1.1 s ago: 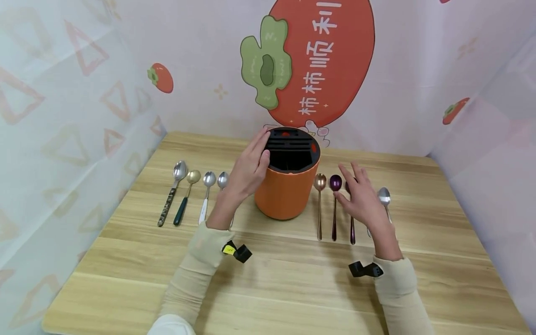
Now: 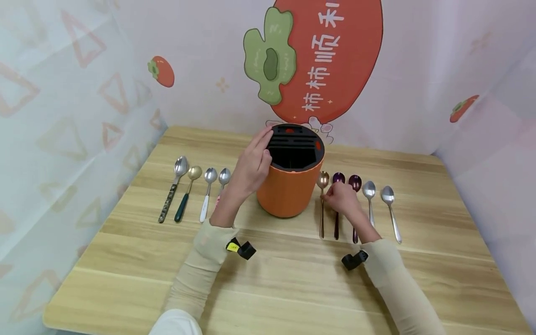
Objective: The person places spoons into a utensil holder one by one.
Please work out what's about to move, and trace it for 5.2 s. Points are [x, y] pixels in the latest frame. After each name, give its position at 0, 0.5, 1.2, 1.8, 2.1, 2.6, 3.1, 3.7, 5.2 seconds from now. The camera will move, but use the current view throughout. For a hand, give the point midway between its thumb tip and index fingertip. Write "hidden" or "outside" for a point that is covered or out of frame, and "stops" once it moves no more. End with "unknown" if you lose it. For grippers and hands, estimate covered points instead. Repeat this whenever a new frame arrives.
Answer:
copper spoon: [322, 200] [323, 200] [330, 194] [340, 177] [343, 169] [348, 157] [358, 137] [359, 101] [310, 153]
right hand: [323, 201] [327, 201] [329, 193] [338, 179] [341, 172] [346, 160] [353, 145] [349, 112] [317, 139]

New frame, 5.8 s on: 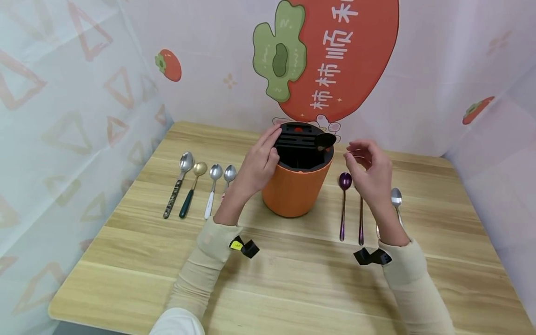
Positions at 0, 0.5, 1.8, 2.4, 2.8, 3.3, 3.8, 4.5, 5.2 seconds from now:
purple spoon: [344, 202] [344, 202] [344, 202] [344, 201] [345, 197] [354, 186] [360, 178] [362, 167] [370, 151]
right hand: [345, 150] [346, 171] [344, 202] [341, 200] [343, 194] [352, 183] [359, 175] [359, 166] [366, 152]

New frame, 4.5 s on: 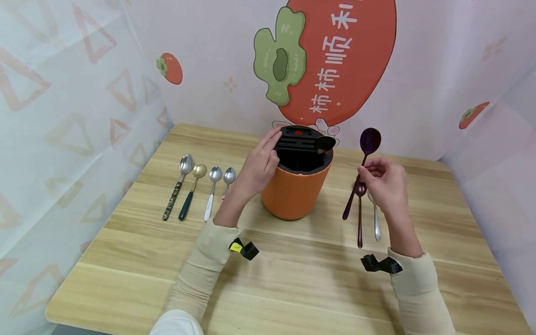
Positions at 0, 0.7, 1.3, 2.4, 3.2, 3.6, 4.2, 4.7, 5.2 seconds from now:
purple spoon: [361, 169] [368, 153] [378, 135] [350, 131] [328, 145] [328, 145] [307, 159] stops
right hand: [358, 168] [365, 155] [372, 138] [347, 132] [325, 147] [326, 146] [332, 149] [347, 155] [355, 169]

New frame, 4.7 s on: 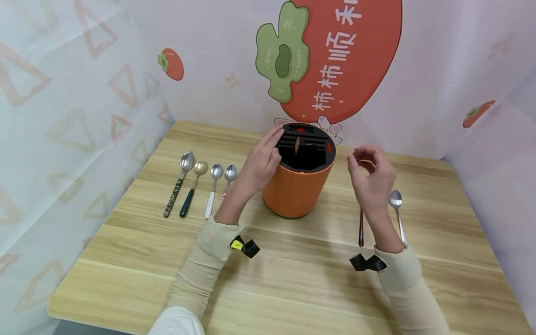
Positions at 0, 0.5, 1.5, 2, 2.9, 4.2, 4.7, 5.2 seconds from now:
dark magenta spoon: [362, 213] [362, 213] [362, 213] [362, 208] [369, 210] [377, 182] [379, 164] [377, 149]
right hand: [350, 153] [357, 168] [365, 197] [360, 207] [364, 208] [367, 179] [370, 163] [368, 150]

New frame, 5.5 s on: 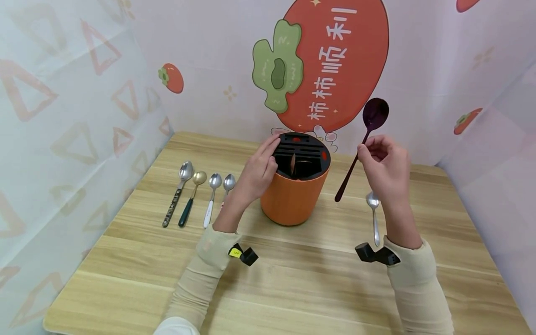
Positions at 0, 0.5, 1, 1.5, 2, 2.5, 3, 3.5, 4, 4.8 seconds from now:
dark magenta spoon: [363, 145] [363, 125] [361, 112] [339, 126] [326, 142] [324, 149] stops
right hand: [359, 147] [359, 128] [355, 114] [335, 128] [323, 143] [325, 148] [338, 159] [363, 176] [374, 198] [375, 217]

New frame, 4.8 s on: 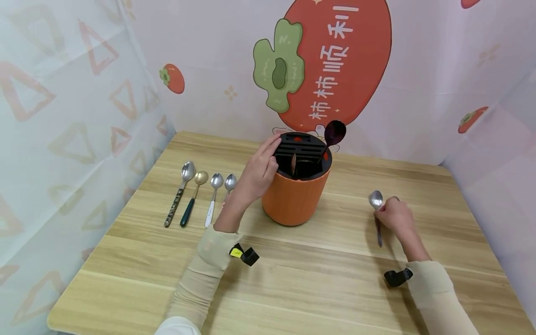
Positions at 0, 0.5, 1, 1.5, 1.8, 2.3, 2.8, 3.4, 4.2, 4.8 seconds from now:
small silver spoon: [378, 215] [379, 217] [380, 216] [383, 207] [382, 197] [382, 183] [380, 167] [369, 153] [344, 136] [323, 155]
right hand: [378, 218] [377, 220] [376, 219] [381, 203] [382, 193] [378, 178] [373, 167] [368, 151] [345, 134] [327, 151]

